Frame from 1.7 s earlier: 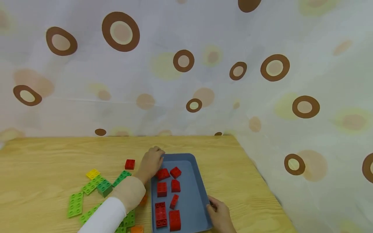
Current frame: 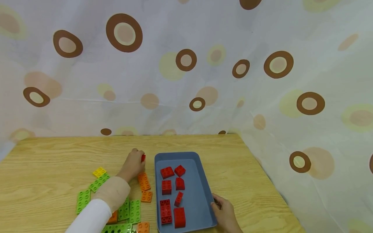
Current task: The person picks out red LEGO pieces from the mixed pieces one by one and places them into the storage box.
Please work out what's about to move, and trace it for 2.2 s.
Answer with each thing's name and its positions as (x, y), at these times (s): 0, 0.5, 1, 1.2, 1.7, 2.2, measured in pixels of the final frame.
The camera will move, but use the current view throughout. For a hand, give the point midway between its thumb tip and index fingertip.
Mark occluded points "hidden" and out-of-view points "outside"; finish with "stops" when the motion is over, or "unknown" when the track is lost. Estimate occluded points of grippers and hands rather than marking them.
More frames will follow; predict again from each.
small red square LEGO brick: (143, 158) (163, 157) (197, 185) (201, 198) (199, 205) (198, 206)
left hand: (150, 157) (170, 156) (203, 183) (206, 198) (203, 204) (202, 206)

